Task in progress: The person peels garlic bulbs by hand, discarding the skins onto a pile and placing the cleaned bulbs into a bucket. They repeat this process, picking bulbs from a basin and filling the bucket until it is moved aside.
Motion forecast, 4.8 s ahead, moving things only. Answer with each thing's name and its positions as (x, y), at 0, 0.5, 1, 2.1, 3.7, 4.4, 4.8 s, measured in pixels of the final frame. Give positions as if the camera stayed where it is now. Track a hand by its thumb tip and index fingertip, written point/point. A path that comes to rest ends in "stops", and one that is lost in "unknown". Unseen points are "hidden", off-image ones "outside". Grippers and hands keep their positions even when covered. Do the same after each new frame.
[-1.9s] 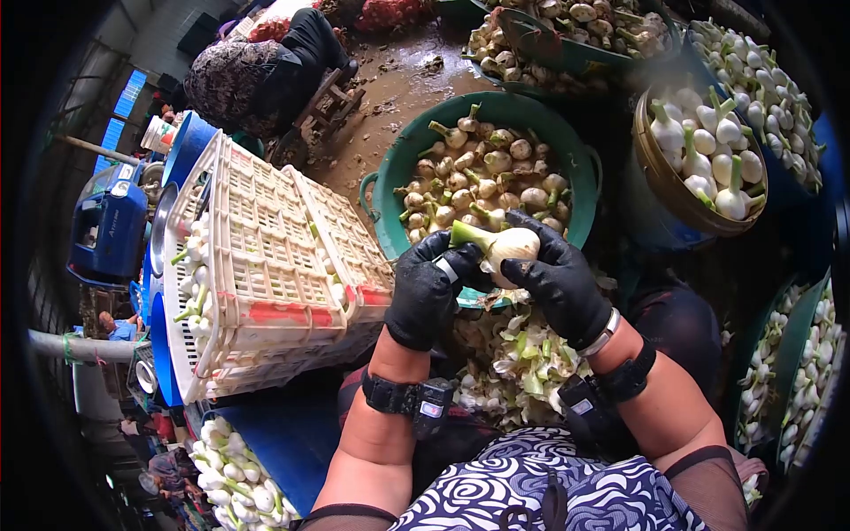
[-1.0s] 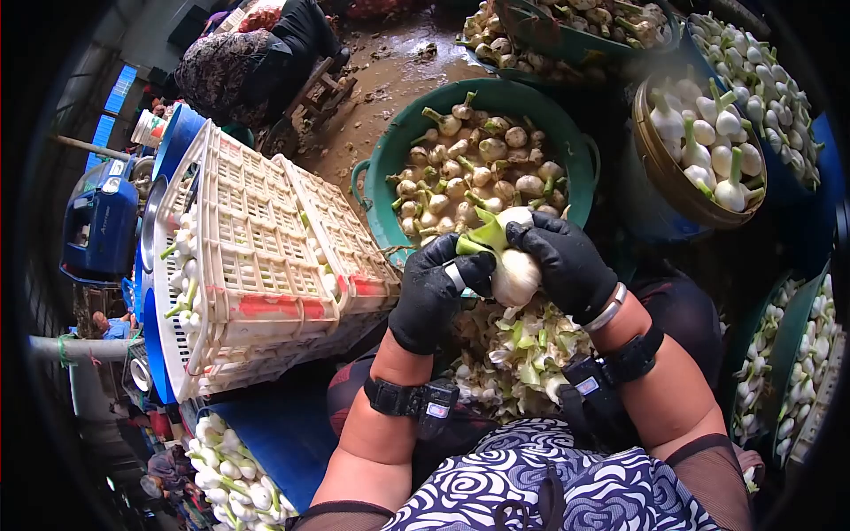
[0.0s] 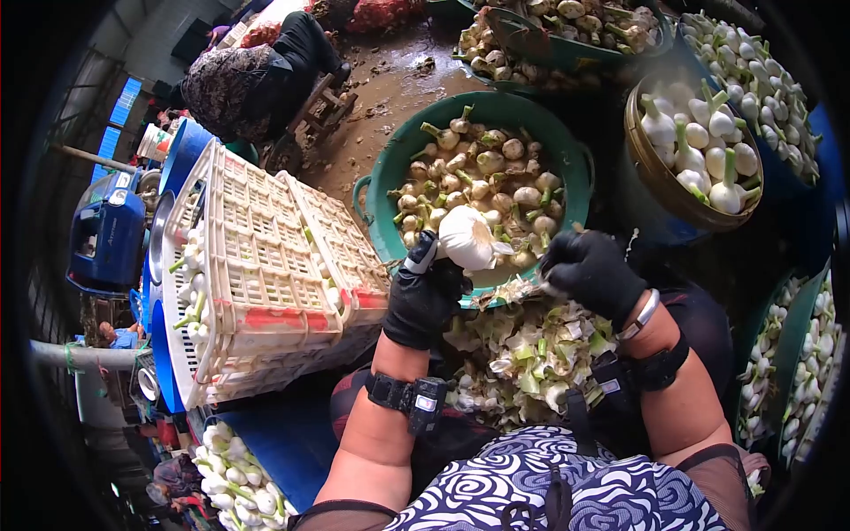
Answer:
garlic bulb with green stem: (466, 236) (516, 189) (698, 133) stops
garlic bulb with green stem: hidden hidden hidden (506, 251) (460, 243) (456, 249) (481, 254)
left hand: (426, 235)/(452, 230) (525, 202)/(523, 193) (575, 152)/(577, 141) (488, 254)/(497, 224) (425, 244)/(443, 244) (429, 241)/(448, 248) (444, 244)/(465, 234)
right hand: (552, 270)/(554, 271) (592, 279)/(584, 276) (599, 285)/(599, 283) (498, 275)/(512, 210) (544, 241)/(541, 218) (547, 252)/(534, 251) (550, 312)/(536, 305)

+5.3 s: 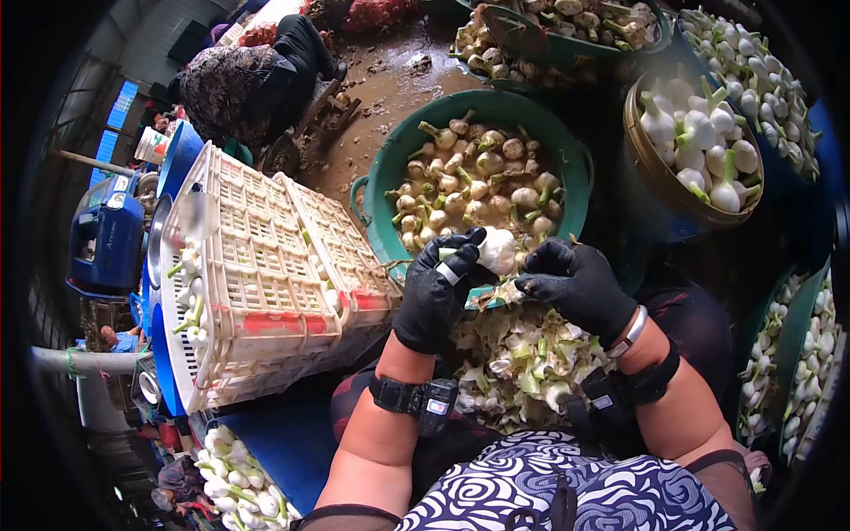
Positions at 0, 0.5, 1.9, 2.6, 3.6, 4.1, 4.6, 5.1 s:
garlic bulb with green stem: (495, 250) (506, 251) (486, 242) (477, 208) (532, 218) hidden hidden hidden
left hand: (467, 254)/(477, 240) (513, 283)/(507, 265) (464, 267)/(465, 236) (440, 233)/(455, 204) (520, 230)/(526, 218) (742, 158)/(753, 158) (450, 247)/(447, 237) (488, 274)/(492, 264)
right hand: (524, 286)/(530, 281) (522, 255)/(517, 257) (550, 225)/(553, 232) (524, 250)/(524, 230) (574, 294)/(574, 283) (558, 349)/(550, 342) (578, 275)/(578, 266) (536, 235)/(537, 219)

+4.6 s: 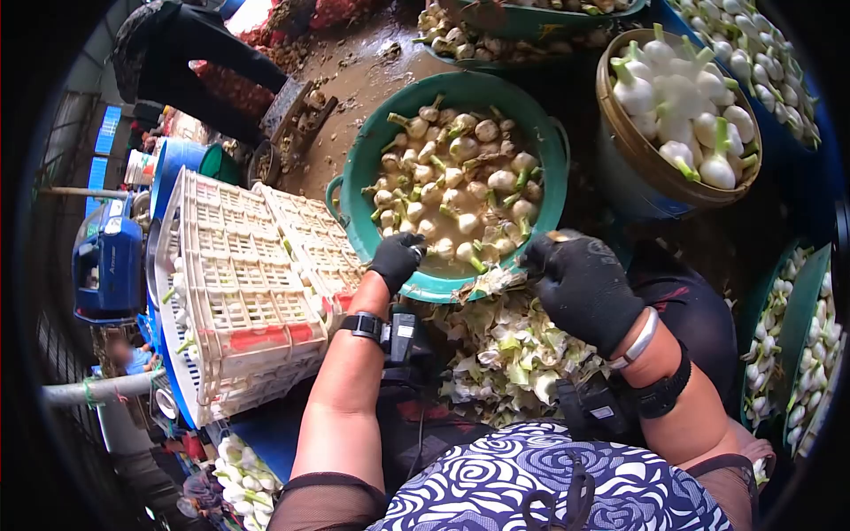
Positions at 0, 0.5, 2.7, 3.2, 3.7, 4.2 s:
garlic bulb with green stem: (466, 252) hidden (474, 285) (463, 329) (477, 262) (439, 259)
left hand: (422, 244)/(420, 233) (469, 265)/(473, 253) (439, 287)/(442, 270) (444, 287)/(447, 262) (429, 294)/(435, 249) (396, 272)/(403, 254)
right hand: (537, 279)/(538, 268) (488, 238)/(490, 218) (478, 298)/(452, 264) (460, 331)/(451, 323) (463, 295)/(473, 230) (464, 342)/(478, 327)

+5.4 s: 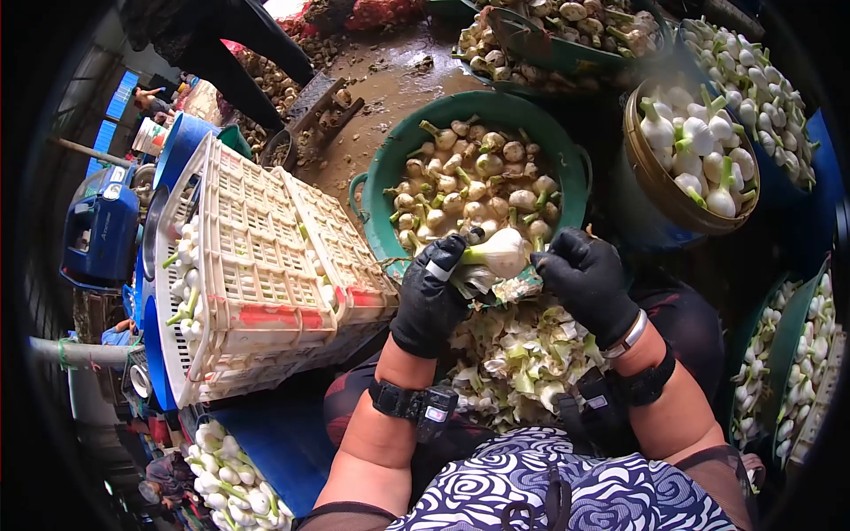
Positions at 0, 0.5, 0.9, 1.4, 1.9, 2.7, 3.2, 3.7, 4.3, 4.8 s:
garlic bulb with green stem: (503, 252) (536, 232) (724, 158) hidden hidden hidden hidden hidden hidden hidden
garlic bulb with green stem: hidden hidden hidden (459, 263) (458, 267) (513, 252) (507, 256) (510, 279) (516, 254) (471, 249)
left hand: (459, 249)/(477, 241) (495, 259)/(501, 243) (682, 147)/(680, 136) (427, 267)/(422, 259) (452, 274)/(453, 258) (453, 289)/(448, 280) (478, 255)/(487, 242) (476, 274)/(484, 256) (472, 259)/(480, 233) (435, 238)/(458, 236)
right hand: (540, 274)/(542, 263) (565, 242)/(568, 237) (558, 333)/(553, 327) (594, 268)/(583, 250) (537, 260)/(535, 230) (519, 275)/(516, 231) (511, 279)/(508, 230) (523, 251)/(498, 260) (512, 271)/(522, 222) (511, 316)/(504, 309)

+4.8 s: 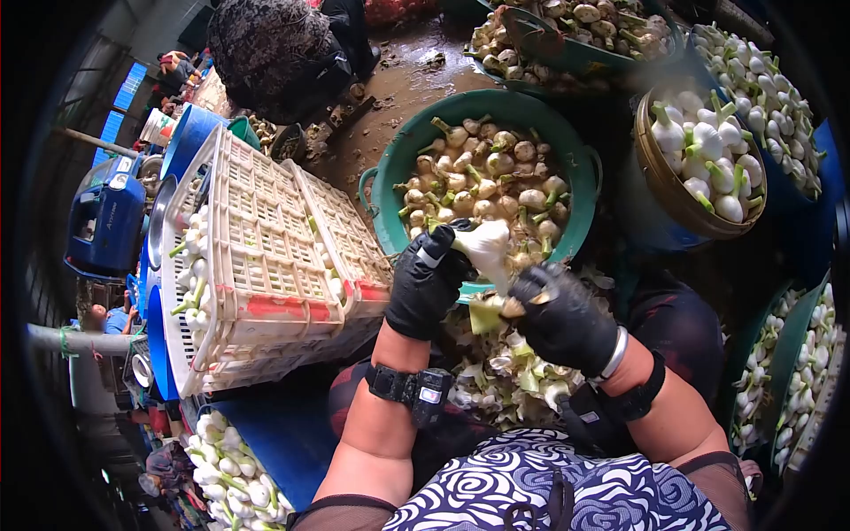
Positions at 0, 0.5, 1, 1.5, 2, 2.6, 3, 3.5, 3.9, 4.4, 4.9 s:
garlic bulb with green stem: (486, 244) (532, 240) (761, 144) hidden hidden hidden hidden hidden hidden hidden hidden
garlic bulb with green stem: hidden hidden hidden (539, 249) (506, 257) (529, 251) (537, 245) (531, 256) (515, 296) (518, 280) (482, 256)
left hand: (449, 233)/(471, 232) (496, 245)/(496, 221) (738, 153)/(753, 149) (482, 212)/(474, 200) (495, 266)/(490, 263) (496, 244)/(505, 237) (497, 254)/(509, 242) (502, 257)/(514, 237) (491, 282)/(497, 260) (483, 280)/(491, 233) (453, 245)/(471, 236)
right hand: (523, 312)/(516, 306) (547, 325)/(545, 317) (599, 348)/(589, 344) (601, 314)/(601, 308) (586, 226)/(594, 210) (510, 283)/(525, 218) (529, 263)/(527, 219) (533, 244)/(514, 230) (524, 266)/(498, 277) (523, 264)/(506, 264) (516, 340)/(508, 328)

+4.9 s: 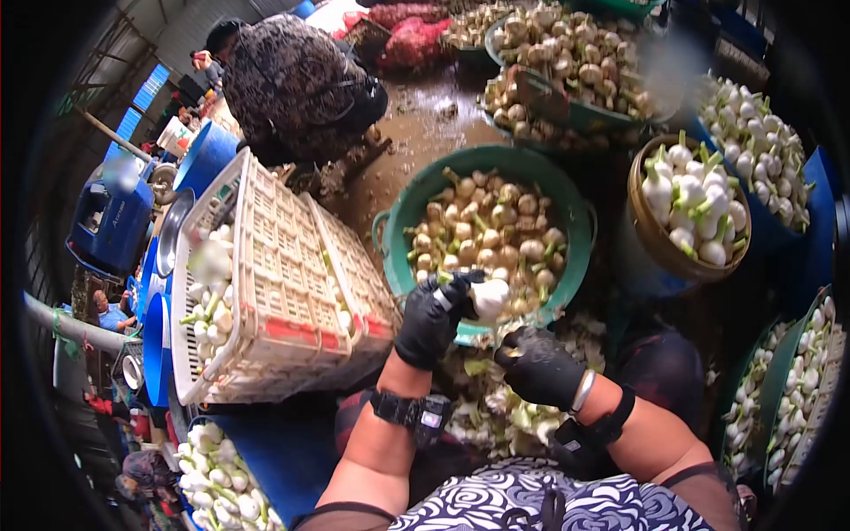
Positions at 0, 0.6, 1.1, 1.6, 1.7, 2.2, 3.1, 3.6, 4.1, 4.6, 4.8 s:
garlic bulb with green stem: (489, 297) (531, 284) (695, 189) hidden hidden hidden hidden hidden hidden hidden hidden
unpeeled garlic bulb: hidden hidden hidden hidden hidden (546, 286) (546, 286) (546, 286) (538, 291) (531, 296) (539, 281)
clump of garlic skins: (520, 328) (520, 328) (520, 328) (520, 328) (520, 328) (522, 318) (572, 300) (561, 304) hidden hidden hidden
left hand: (464, 287)/(479, 281) (505, 282)/(507, 270) (668, 178)/(677, 171) (489, 300)/(485, 288) (511, 299)/(505, 290) (517, 305)/(517, 304) (567, 371)/(573, 355) (523, 332)/(517, 318) (527, 317)/(523, 316) (518, 309)/(515, 305) (512, 291)/(514, 285)
right hand: (513, 373)/(506, 362) (567, 300)/(568, 292) (696, 249)/(702, 233) (672, 250)/(668, 235) (655, 248)/(651, 235) (619, 246)/(614, 238) (646, 255)/(636, 242) (648, 254)/(635, 241) (648, 256)/(636, 244) (627, 249)/(618, 242) (585, 281)/(581, 260)

